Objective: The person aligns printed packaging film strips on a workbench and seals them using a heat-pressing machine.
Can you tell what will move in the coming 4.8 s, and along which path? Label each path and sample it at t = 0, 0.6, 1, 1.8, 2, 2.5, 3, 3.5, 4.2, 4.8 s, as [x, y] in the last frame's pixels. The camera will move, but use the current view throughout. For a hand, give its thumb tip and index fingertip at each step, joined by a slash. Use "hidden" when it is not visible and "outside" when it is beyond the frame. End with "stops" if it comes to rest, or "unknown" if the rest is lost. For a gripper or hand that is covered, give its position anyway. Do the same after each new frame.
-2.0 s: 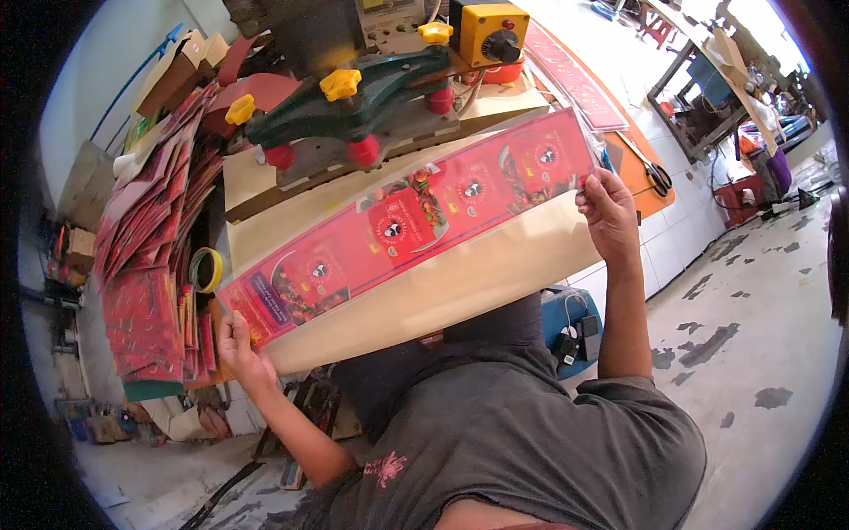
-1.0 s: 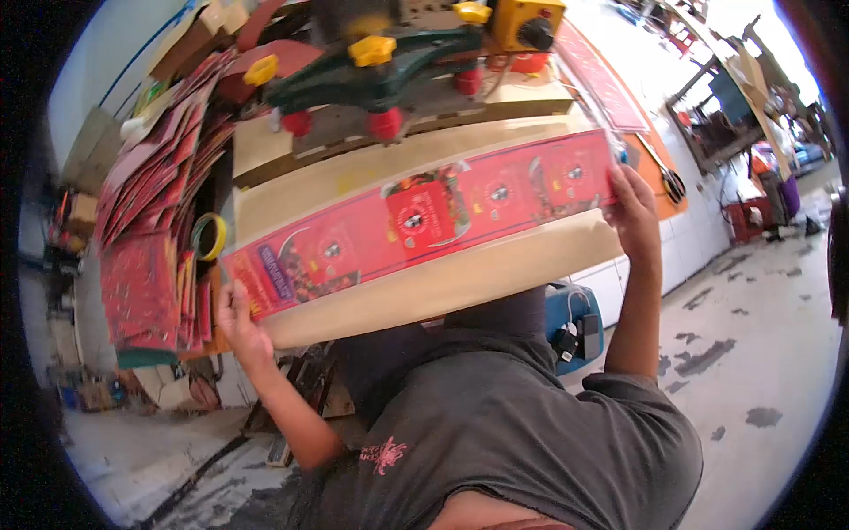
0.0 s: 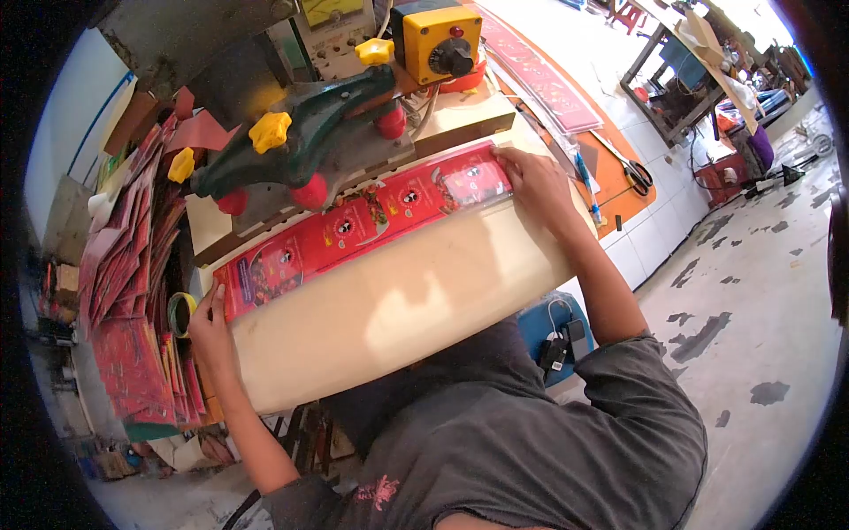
red printed packaging strip in clear film: [356, 225] [345, 231] [333, 234] [340, 236] [350, 231] [349, 228] [337, 232] [337, 232] [348, 229] [335, 235]
left hand: [220, 287]/[216, 283] [218, 289]/[214, 286] [218, 289]/[215, 285] [217, 291]/[217, 286] [216, 286]/[212, 285] [217, 287]/[214, 284] [216, 288]/[213, 286] [216, 289]/[215, 285] [217, 292]/[213, 288] [221, 309]/[219, 304]

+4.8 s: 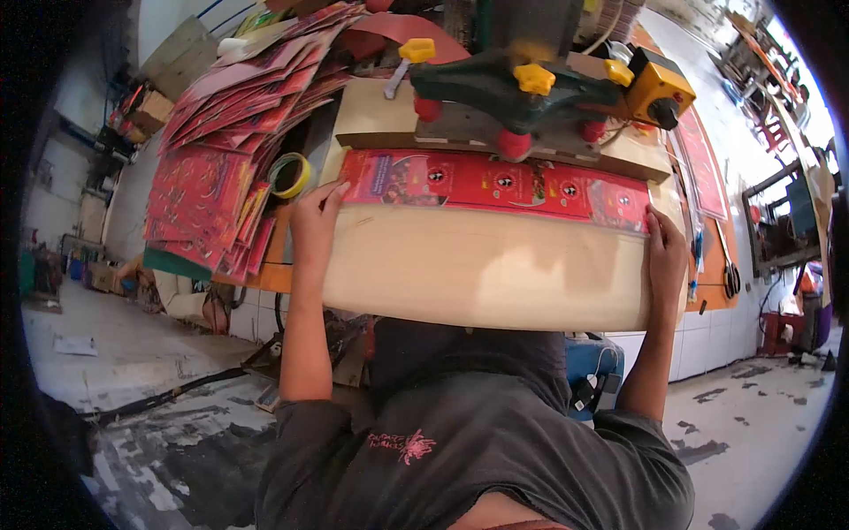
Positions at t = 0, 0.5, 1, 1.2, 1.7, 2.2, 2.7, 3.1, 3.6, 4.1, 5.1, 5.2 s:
red printed packaging strip in clear film: [501, 183] [513, 185] [516, 182] [515, 182] [516, 183] [515, 183] [517, 183] [513, 185] [510, 184] [511, 184] [504, 246] [496, 246]
left hand: [343, 188]/[340, 183] [344, 186]/[342, 180] [343, 186]/[340, 181] [345, 186]/[341, 182] [342, 187]/[341, 182] [345, 187]/[342, 180] [343, 187]/[340, 178] [352, 168]/[345, 162] [356, 164]/[348, 157] [350, 162]/[343, 152] [357, 208]/[351, 184] [456, 218]/[461, 187]
right hand: [654, 217]/[653, 208] [657, 219]/[656, 211] [656, 220]/[655, 212] [656, 221]/[655, 212] [656, 220]/[657, 211] [656, 220]/[655, 212] [659, 221]/[657, 213] [649, 206]/[648, 197] [648, 201]/[648, 198] [653, 201]/[654, 190] [651, 250]/[637, 244] [644, 250]/[629, 247]

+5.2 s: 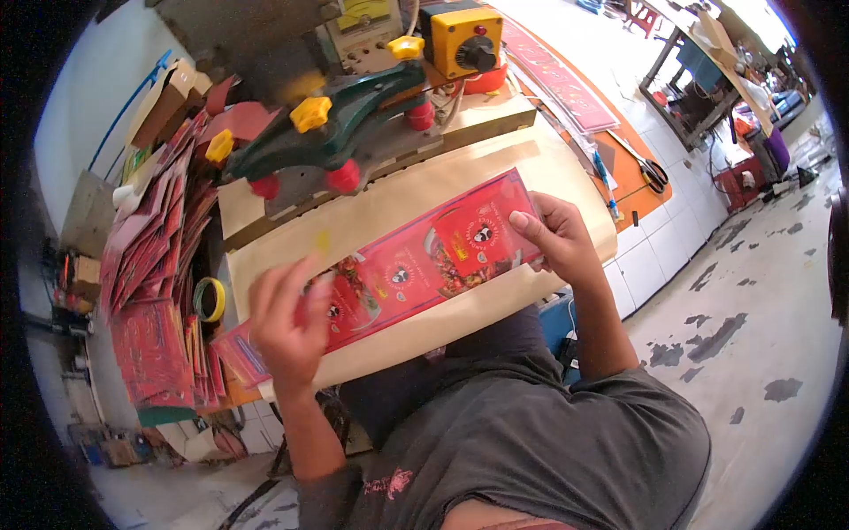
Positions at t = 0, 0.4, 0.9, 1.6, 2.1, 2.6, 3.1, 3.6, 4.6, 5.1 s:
red printed packaging strip in clear film: [371, 288] [371, 318] [384, 315] [391, 298] [463, 274] [612, 281] [537, 261] [497, 269] [254, 319] [363, 270]
left hand: [320, 285]/[309, 258] [458, 204]/[463, 184] [470, 202]/[471, 193] [413, 159]/[406, 151] [147, 331]/[142, 325] [154, 455]/[154, 460] [200, 451]/[203, 437] [416, 322]/[391, 274] [205, 351]/[198, 328] [195, 357]/[191, 341]
right hand: [515, 214]/[504, 217] [494, 236]/[489, 241] [490, 239]/[489, 244] [492, 237]/[492, 252] [656, 180]/[642, 170] [708, 172]/[694, 160] [669, 141]/[656, 132] [621, 107]/[599, 105] [478, 298]/[451, 278] [575, 167]/[559, 168]

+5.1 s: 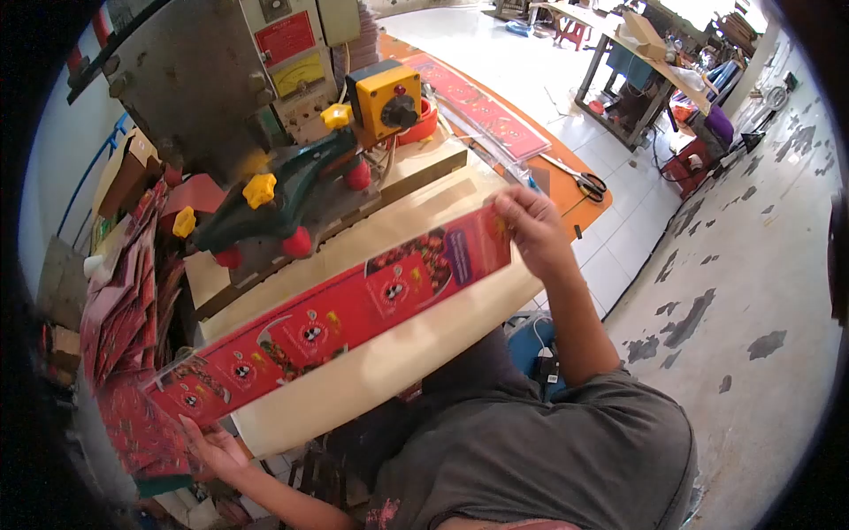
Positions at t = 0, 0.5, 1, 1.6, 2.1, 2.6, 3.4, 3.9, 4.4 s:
red printed packaging strip in clear film: [325, 325] [366, 310] [346, 317] [342, 309] [347, 323] [369, 319] [361, 327] [356, 318] [347, 302]
left hand: [184, 422]/[178, 408] [228, 407]/[225, 404] [215, 398]/[213, 395] [219, 392]/[221, 397] [200, 391]/[200, 381] [198, 370]/[206, 366] [196, 368]/[203, 367] [202, 361]/[210, 359] [192, 364]/[197, 361]
right hand: [503, 199]/[490, 203] [498, 229]/[490, 223] [494, 234]/[483, 228] [485, 231]/[477, 227] [497, 220]/[481, 210] [504, 201]/[485, 201] [499, 200]/[485, 206] [496, 192]/[485, 203] [490, 204]/[485, 211]

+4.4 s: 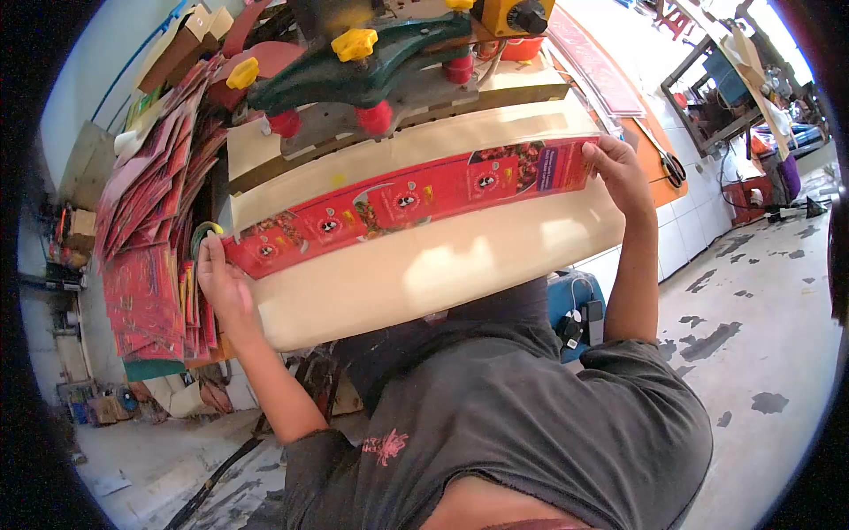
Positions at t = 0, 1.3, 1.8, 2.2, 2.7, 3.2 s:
red printed packaging strip in clear film: [413, 199] [405, 164] [406, 164] [401, 165] [386, 171] [392, 172]
left hand: [212, 240]/[218, 238] [251, 216]/[249, 208] [249, 216]/[248, 211] [250, 219]/[248, 211] [242, 218]/[240, 210] [246, 221]/[246, 215]
right hand: [586, 145]/[576, 150] [552, 124]/[549, 120] [551, 126]/[549, 121] [552, 127]/[549, 119] [547, 123]/[548, 117] [553, 131]/[545, 120]

